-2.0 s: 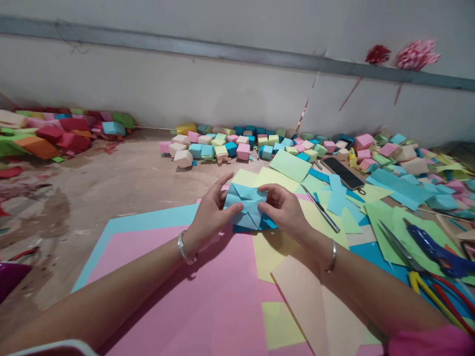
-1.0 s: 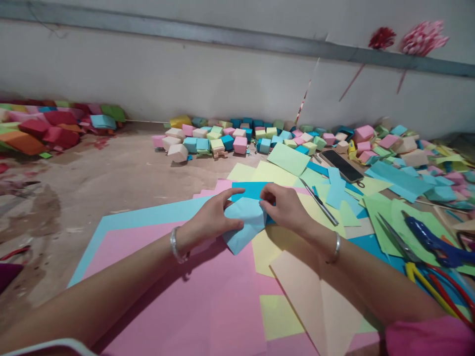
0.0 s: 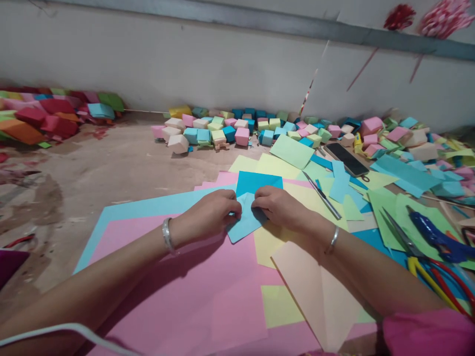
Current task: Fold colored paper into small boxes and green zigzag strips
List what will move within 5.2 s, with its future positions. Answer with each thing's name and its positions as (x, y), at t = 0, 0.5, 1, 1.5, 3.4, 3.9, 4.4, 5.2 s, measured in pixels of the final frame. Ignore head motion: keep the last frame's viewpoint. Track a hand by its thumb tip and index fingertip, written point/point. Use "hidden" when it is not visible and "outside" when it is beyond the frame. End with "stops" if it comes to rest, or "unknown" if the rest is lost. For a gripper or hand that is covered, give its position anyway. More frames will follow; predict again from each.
light blue folded paper: (246, 218) (241, 218) (247, 212) (245, 207) (244, 209) (237, 211) stops
left hand: (232, 216)/(237, 223) (215, 234)/(210, 241) (242, 239)/(232, 235) (246, 235)/(238, 238) (239, 222)/(224, 222) (229, 224)/(210, 224) (227, 227)/(211, 224) (223, 204)/(221, 202)
right hand: (263, 205)/(256, 216) (270, 208)/(259, 218) (271, 202)/(254, 199) (270, 213)/(268, 221) (255, 212)/(256, 204) (245, 228)/(246, 232) (278, 228)/(276, 236) (272, 218)/(269, 225)

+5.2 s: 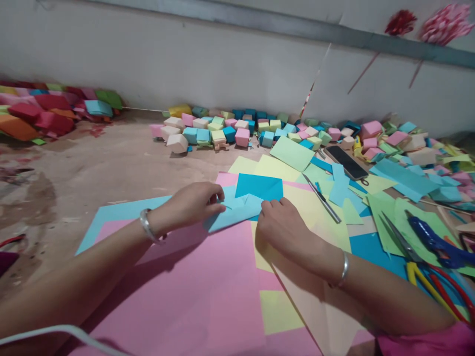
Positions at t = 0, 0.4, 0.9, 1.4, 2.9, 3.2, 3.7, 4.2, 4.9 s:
light blue folded paper: (235, 212) (231, 222) (246, 207) (249, 197) (242, 208) (242, 204) (243, 201) stops
left hand: (222, 206)/(220, 204) (222, 219)/(222, 213) (231, 195)/(233, 204) (235, 191)/(225, 176) (227, 221)/(227, 228) (229, 214)/(227, 216) (232, 207)/(224, 212) (235, 207)/(225, 207) (227, 211)/(215, 205)
right hand: (272, 221)/(269, 228) (256, 212)/(255, 214) (252, 238)/(252, 251) (259, 201)/(260, 203) (249, 212)/(253, 216) (249, 205)/(256, 206) (253, 202)/(257, 202) (251, 207)/(254, 208) (275, 212)/(273, 219)

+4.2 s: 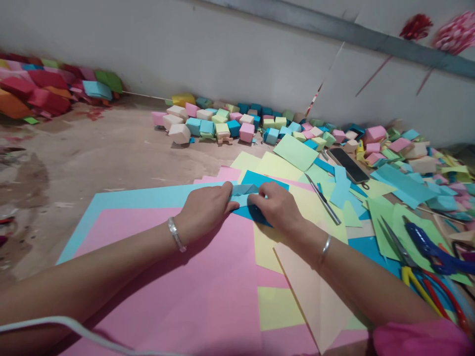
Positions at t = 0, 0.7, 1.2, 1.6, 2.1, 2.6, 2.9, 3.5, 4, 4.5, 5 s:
light blue folded paper: (242, 196) (240, 197) (236, 198) (242, 204) (244, 200) (242, 200) (243, 199) (246, 194) (241, 195) (238, 218) (240, 222)
left hand: (236, 203)/(226, 201) (227, 206)/(216, 199) (224, 194)/(211, 191) (235, 198)/(230, 205) (237, 196)/(235, 201) (235, 194)/(235, 197) (235, 193)/(237, 195) (234, 189)/(235, 189) (234, 185)/(232, 184) (234, 211)/(234, 207) (231, 224)/(242, 219)
right hand: (253, 203)/(255, 204) (276, 210)/(274, 217) (276, 210)/(275, 219) (255, 202)/(259, 201) (258, 196)/(258, 196) (256, 198)/(254, 192) (258, 195)/(256, 191) (258, 196)/(258, 202) (253, 199)/(253, 205) (255, 223)/(252, 225) (253, 233)/(255, 234)

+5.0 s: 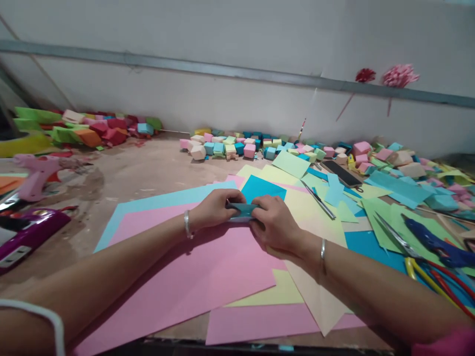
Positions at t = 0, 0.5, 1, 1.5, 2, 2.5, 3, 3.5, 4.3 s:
light blue folded paper: (242, 211) (238, 208) (256, 178) (246, 178) (261, 196) (258, 197) (262, 206) (263, 203) (262, 207)
left hand: (234, 211)/(243, 209) (233, 196)/(236, 190) (265, 193)/(267, 186) (263, 192)/(259, 187) (258, 202)/(268, 190) (255, 196)/(263, 189) (256, 200)/(268, 191) (256, 196)/(255, 190) (261, 197)/(261, 191)
right hand: (253, 220)/(255, 223) (255, 215)/(254, 220) (265, 195)/(260, 193) (258, 203)/(250, 198) (267, 192)/(274, 184) (267, 193)/(264, 194) (266, 193)/(273, 186) (268, 193)/(270, 189) (264, 195)/(263, 192)

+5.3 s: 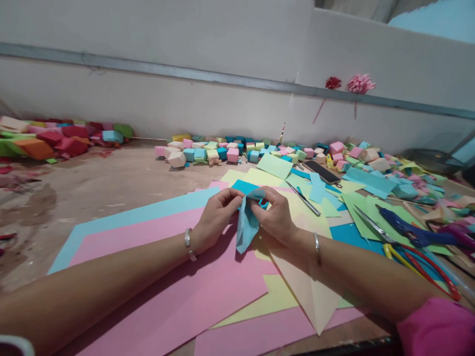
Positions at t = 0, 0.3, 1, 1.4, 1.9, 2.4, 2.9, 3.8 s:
light blue folded paper: (248, 221) (250, 223) (250, 226) (243, 233) stops
left hand: (247, 198)/(245, 202) (248, 200)/(245, 204) (248, 199)/(245, 207) (241, 212)/(247, 210) (240, 214)/(245, 213) (247, 213)/(249, 209) (241, 209)/(245, 204) (241, 208)/(244, 209)
right hand: (253, 202)/(251, 205) (253, 204)/(250, 205) (251, 202)/(256, 209) (254, 214)/(253, 214) (259, 216)/(253, 214) (256, 214)/(252, 213) (254, 215)/(247, 210) (253, 210)/(245, 201)

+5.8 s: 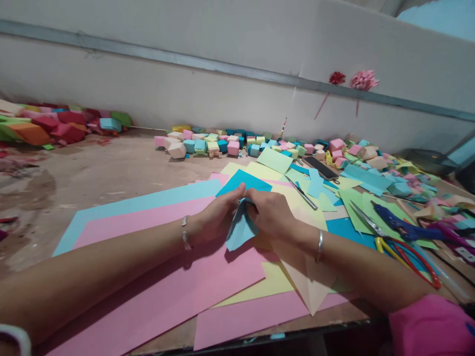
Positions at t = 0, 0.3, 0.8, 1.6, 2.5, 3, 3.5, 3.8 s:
light blue folded paper: (241, 225) (252, 181) (244, 183) (246, 183) (242, 189) stops
left hand: (249, 180)/(256, 202) (255, 204)/(248, 190) (249, 197)/(245, 185) (243, 192)/(240, 185) (234, 197)/(236, 186) (241, 202)/(245, 199) (245, 199)/(244, 201) (243, 199)/(240, 199)
right hand: (254, 203)/(248, 203) (259, 188)/(258, 183) (252, 191)/(258, 195) (252, 193)/(253, 193) (247, 202)/(249, 204) (246, 201)/(243, 203) (247, 198)/(251, 202) (252, 198)/(246, 197)

